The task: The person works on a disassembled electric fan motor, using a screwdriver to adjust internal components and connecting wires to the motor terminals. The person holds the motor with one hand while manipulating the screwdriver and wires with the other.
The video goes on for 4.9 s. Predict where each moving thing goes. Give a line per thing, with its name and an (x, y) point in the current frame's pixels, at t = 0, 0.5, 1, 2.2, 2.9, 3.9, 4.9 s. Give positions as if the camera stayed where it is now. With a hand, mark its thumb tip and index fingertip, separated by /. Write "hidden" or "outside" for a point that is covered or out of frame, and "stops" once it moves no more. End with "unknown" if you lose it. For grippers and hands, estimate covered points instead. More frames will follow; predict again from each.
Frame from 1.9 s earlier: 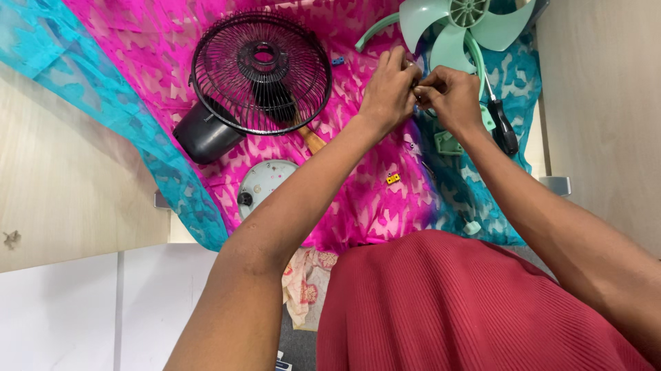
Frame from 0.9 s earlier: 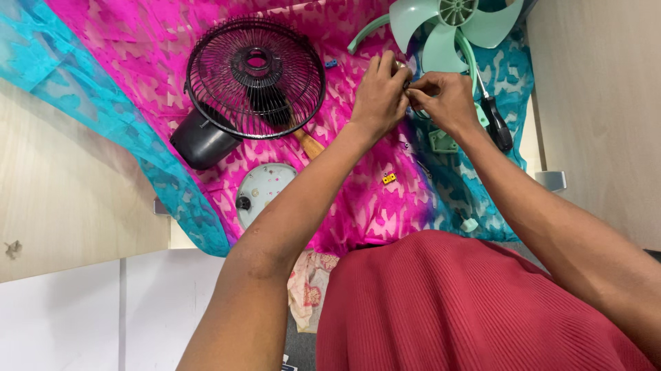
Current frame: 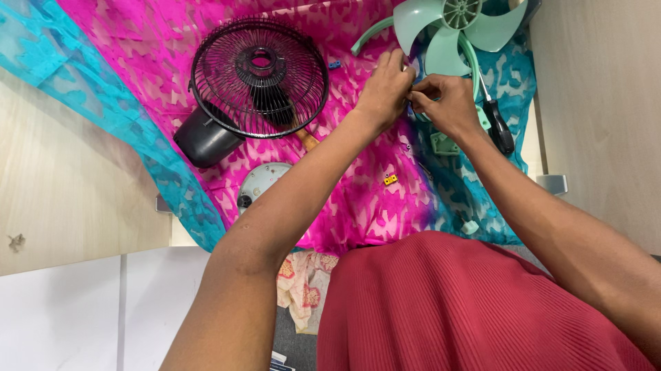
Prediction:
left hand: (407, 91)/(409, 75) (404, 90)/(410, 73) (402, 94)/(406, 86) (405, 90)/(409, 80) (399, 83)/(411, 59) (404, 84)/(409, 63) (405, 90)/(409, 69)
right hand: (411, 93)/(412, 92) (412, 92)/(411, 89) (412, 95)/(412, 93) (425, 90)/(425, 88) (416, 69)/(413, 68) (412, 69)/(417, 79) (425, 76)/(419, 70)

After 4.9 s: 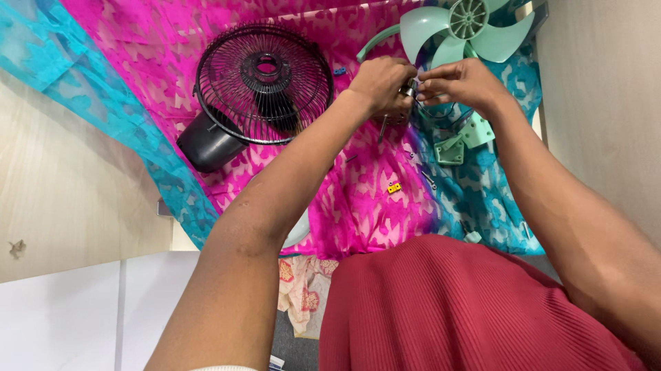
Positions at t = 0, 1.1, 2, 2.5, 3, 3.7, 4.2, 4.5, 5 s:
black-handled screwdriver: hidden (511, 111) (479, 117) (485, 101) (482, 100) (484, 97) (482, 97) (486, 90) (484, 84)
left hand: (408, 97)/(412, 76) (404, 104)/(434, 80) (404, 104)/(433, 80) (406, 104)/(436, 89) (402, 104)/(430, 91) (406, 108)/(433, 97) stops
right hand: (428, 83)/(422, 77) (504, 119)/(521, 113) (489, 128)/(487, 108) (499, 110)/(493, 92) (495, 109)/(487, 92) (498, 105)/(487, 89) (499, 104)/(485, 91) (497, 97)/(492, 85) (525, 59)/(523, 51)

